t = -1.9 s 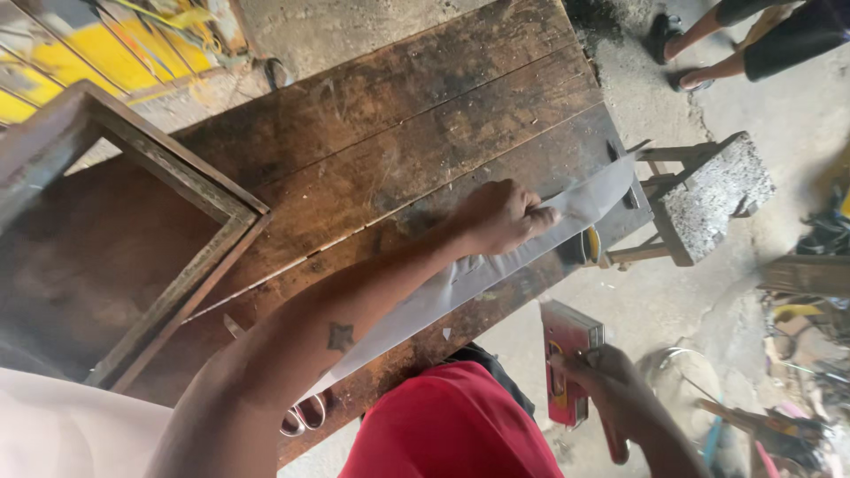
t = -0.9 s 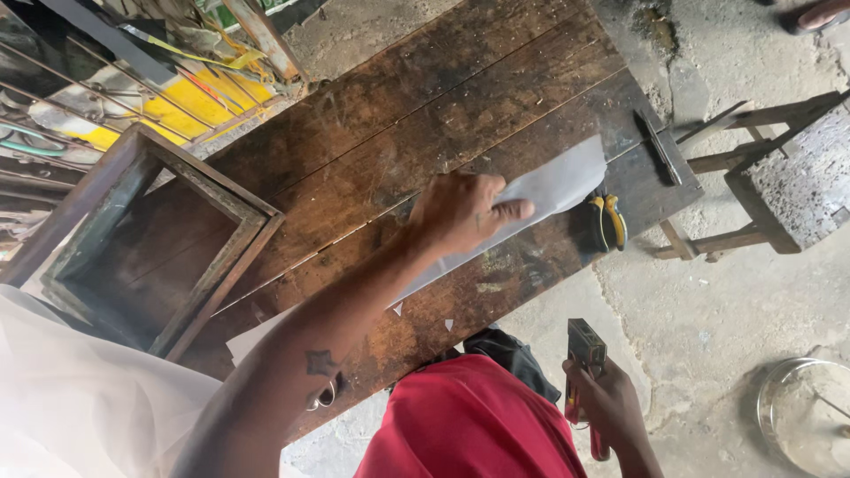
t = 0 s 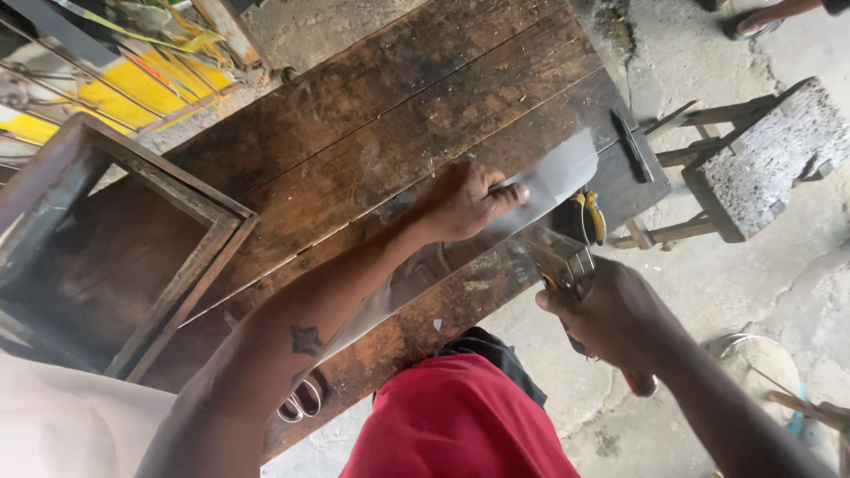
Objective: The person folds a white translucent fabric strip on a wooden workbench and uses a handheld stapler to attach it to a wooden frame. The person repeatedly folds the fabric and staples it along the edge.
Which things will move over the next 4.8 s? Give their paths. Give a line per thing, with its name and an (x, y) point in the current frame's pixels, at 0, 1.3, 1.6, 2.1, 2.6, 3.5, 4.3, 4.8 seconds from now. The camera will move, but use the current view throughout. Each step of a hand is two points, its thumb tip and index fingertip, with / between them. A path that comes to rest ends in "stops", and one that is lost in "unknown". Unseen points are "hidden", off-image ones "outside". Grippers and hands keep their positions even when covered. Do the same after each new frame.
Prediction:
red and chrome staple gun: (568, 281) (581, 263) (581, 269) (575, 266) (584, 311) (557, 324) stops
white translucent fabric strip: (458, 252) (486, 257) (485, 249) (486, 255) (472, 267) (444, 247) stops
wooden frame with stapled edge: (445, 259) (461, 268) (460, 265) (461, 269) (446, 269) (433, 256) stops
left hand: (524, 194)/(492, 213) (548, 192)/(526, 206) (547, 185)/(534, 202) (555, 189)/(540, 199) (505, 250)/(473, 197) (438, 244)/(420, 243) (454, 261)/(427, 252) (453, 253)/(426, 249)
right hand: (540, 296)/(561, 302) (564, 276)/(590, 284) (560, 289)/(581, 300) (555, 275)/(583, 296) (573, 305)/(571, 333) (545, 330)/(540, 344) (543, 333)/(541, 348) (541, 337)/(539, 345)

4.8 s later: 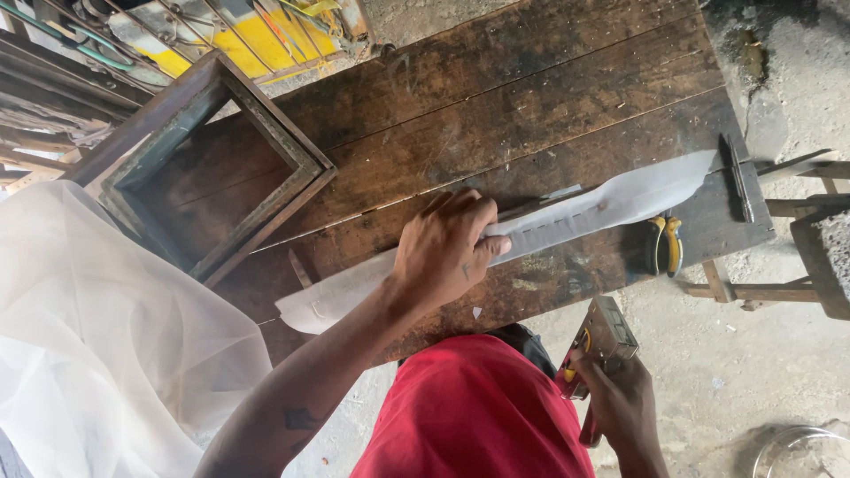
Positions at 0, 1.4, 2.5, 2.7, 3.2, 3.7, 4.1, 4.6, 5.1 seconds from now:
red and chrome staple gun: (599, 347) (578, 355) (542, 294) (548, 293) (585, 368) (574, 340) (555, 292) (536, 261) (538, 261)
white translucent fabric strip: (505, 240) (515, 241) (518, 270) (522, 266) (509, 260) (511, 231) (498, 222) (494, 222) (506, 215)
wooden frame with stapled edge: (485, 242) (489, 249) (492, 278) (492, 275) (489, 267) (486, 242) (475, 236) (481, 234) (488, 226)
left hand: (510, 243)/(484, 233) (515, 229)/(486, 223) (545, 250)/(516, 239) (544, 248)/(515, 239) (538, 242)/(507, 232) (506, 229)/(484, 220) (486, 222)/(468, 218) (474, 215)/(477, 191) (485, 211)/(481, 207)
right hand: (579, 353)/(575, 361) (557, 367)/(569, 374) (542, 319)/(569, 326) (556, 323)/(575, 333) (588, 396)/(609, 389) (557, 343)/(576, 337) (536, 310)/(553, 292) (508, 286)/(512, 251) (637, 244)/(679, 233)

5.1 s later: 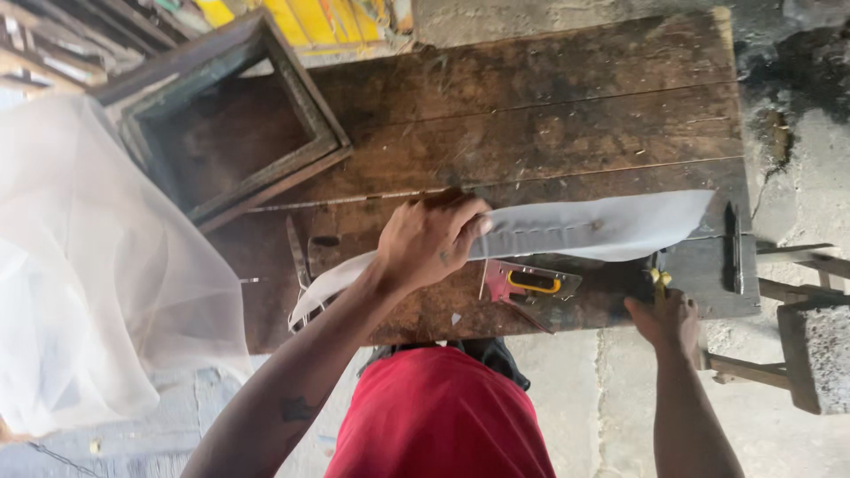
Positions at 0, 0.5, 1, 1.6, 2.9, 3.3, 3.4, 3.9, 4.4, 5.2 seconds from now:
yellow-handled pliers: (660, 279) (663, 243) (568, 225) (578, 225) (584, 223) (618, 251) (624, 256) (646, 275) (637, 291) (637, 291)
white translucent fabric strip: (505, 230) (504, 228) (506, 231) (509, 237) (512, 237) (516, 236) (522, 240) (517, 233) (521, 242) (524, 251)
wooden frame with stapled edge: (485, 236) (489, 234) (490, 236) (495, 241) (494, 242) (493, 242) (493, 242) (491, 240) (499, 250) (495, 256)
left hand: (485, 221)/(482, 216) (489, 212)/(487, 212) (487, 217)/(500, 216) (497, 216)/(496, 221) (498, 215)/(491, 223) (509, 223)/(504, 223) (518, 234)/(506, 224) (508, 238)/(487, 225) (506, 240)/(477, 232) (523, 251)/(498, 237)
right hand: (626, 291)/(669, 289) (703, 272)/(697, 247) (636, 229)/(610, 223) (644, 254)/(628, 225) (619, 262)/(625, 259) unknown

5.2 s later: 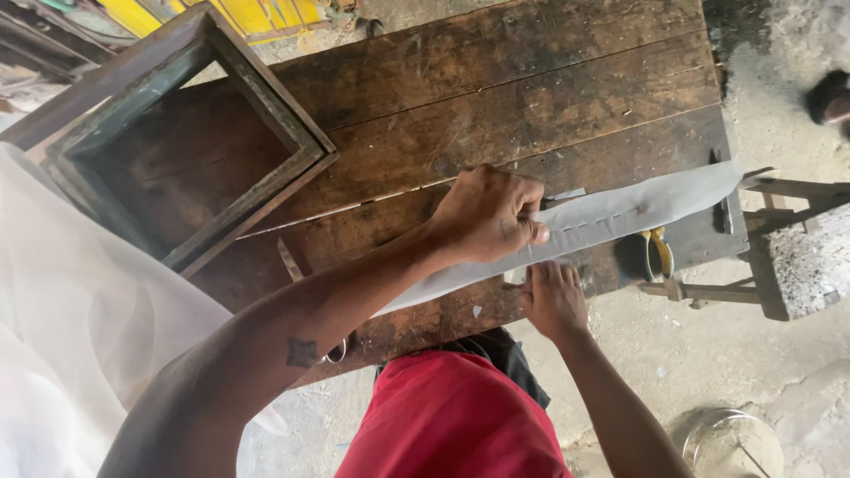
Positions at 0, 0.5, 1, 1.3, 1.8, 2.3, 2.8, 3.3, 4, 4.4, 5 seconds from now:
red and chrome staple gun: (545, 275) (589, 327) (578, 304) (583, 308) (589, 324) (571, 317) (557, 277) (557, 287) stops
white translucent fabric strip: (547, 235) (533, 253) (541, 259) (537, 261) (532, 260) (519, 257) (542, 229) (514, 214) (533, 221) (526, 224) (522, 229)
wooden frame with stapled edge: (518, 244) (505, 261) (512, 265) (512, 266) (509, 269) (505, 259) (515, 238) (504, 217) (515, 227) (515, 229) (511, 234)
left hand: (544, 234)/(518, 225) (549, 242)/(525, 232) (559, 246)/(533, 234) (562, 249)/(537, 235) (562, 246)/(538, 235) (547, 243)/(527, 233) (521, 238)/(502, 219) (461, 227)/(440, 208) (416, 232)/(407, 228) (433, 240)/(414, 213) (415, 232)/(404, 229)
right hand: (528, 291)/(535, 256) (570, 349)/(593, 371) (561, 325)/(595, 366) (569, 332)/(605, 371) (582, 348)/(596, 365) (560, 335)/(582, 332) (521, 308)/(537, 273) (507, 250)/(522, 191) (457, 232)/(459, 210) (455, 220)/(466, 218) (446, 217)/(457, 216)

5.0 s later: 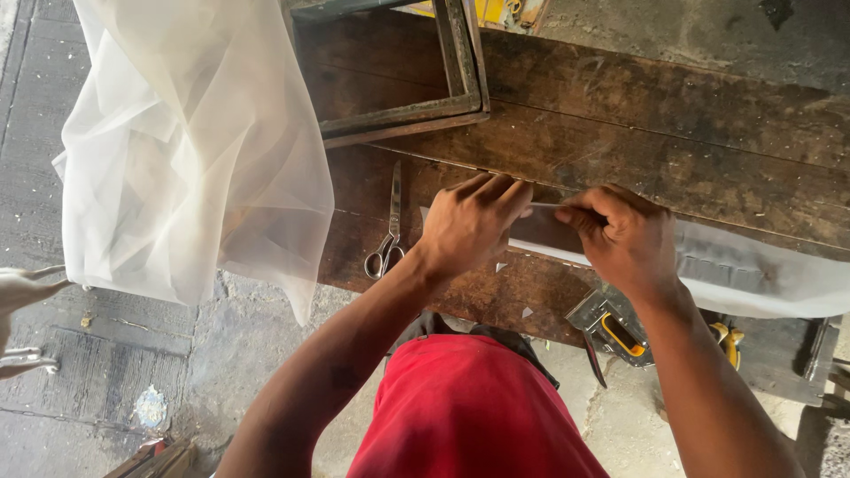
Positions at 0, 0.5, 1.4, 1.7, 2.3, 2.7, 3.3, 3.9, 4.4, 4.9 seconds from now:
white translucent fabric strip: (624, 248) (626, 249) (629, 248) (628, 249) (634, 252) (641, 257) (634, 248) stops
left hand: (523, 206)/(518, 198) (529, 195)/(515, 195) (548, 215)/(545, 176) (564, 223)/(553, 187) (571, 254)/(546, 217) (561, 255)/(544, 225) (569, 236)/(561, 196) (552, 223)/(550, 199) (542, 215)/(550, 195) (548, 214)/(554, 196)
right hand: (559, 206)/(568, 211) (563, 200)/(572, 209) (564, 191)/(571, 199) (572, 195)/(570, 200) (570, 209)/(568, 213) (565, 209)/(562, 216) (572, 200)/(571, 209) (566, 200)/(570, 211) (566, 210)/(571, 190) (570, 215)/(581, 216)

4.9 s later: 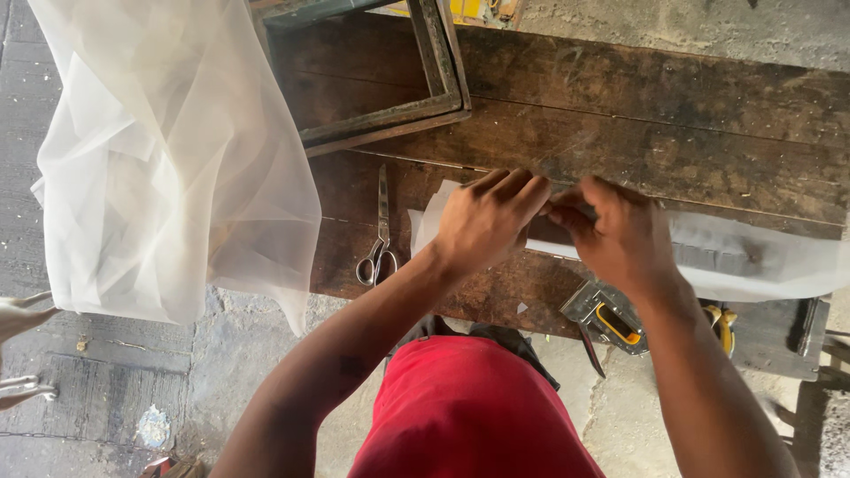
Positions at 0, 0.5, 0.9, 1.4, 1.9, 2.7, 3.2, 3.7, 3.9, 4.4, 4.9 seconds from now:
red and chrome staple gun: (608, 319) (608, 319) (608, 319) (608, 319) (608, 319) (610, 326) (609, 326) (579, 346) (573, 331) (570, 336) (576, 439)
white translucent fabric strip: (624, 240) (622, 243) (618, 242) (616, 241) (622, 246) (617, 241) (628, 239) (619, 252) (601, 250) (582, 253) (595, 258)
wooden frame with stapled edge: (604, 240) (602, 241) (605, 240) (603, 238) (615, 239) (618, 248) (620, 242) (614, 256) (602, 258) (593, 260) (608, 265)
left hand: (535, 209)/(540, 191) (539, 210)/(547, 197) (541, 202)/(539, 196) (533, 198)/(536, 189) (548, 201)/(533, 191) (552, 217)/(530, 203) (546, 216)/(528, 200) (560, 235)/(546, 220) (570, 241)/(558, 227) (572, 245)/(558, 232) (562, 242)/(554, 231)
right hand: (557, 208)/(569, 209) (564, 205)/(569, 206) (570, 198)/(571, 207) (564, 196)/(571, 204) (565, 203)/(565, 202) (572, 351)/(615, 313) (578, 343)/(593, 322) (550, 354)/(565, 401) (542, 333)/(564, 367) (541, 327)/(552, 359) (559, 432)/(564, 445)

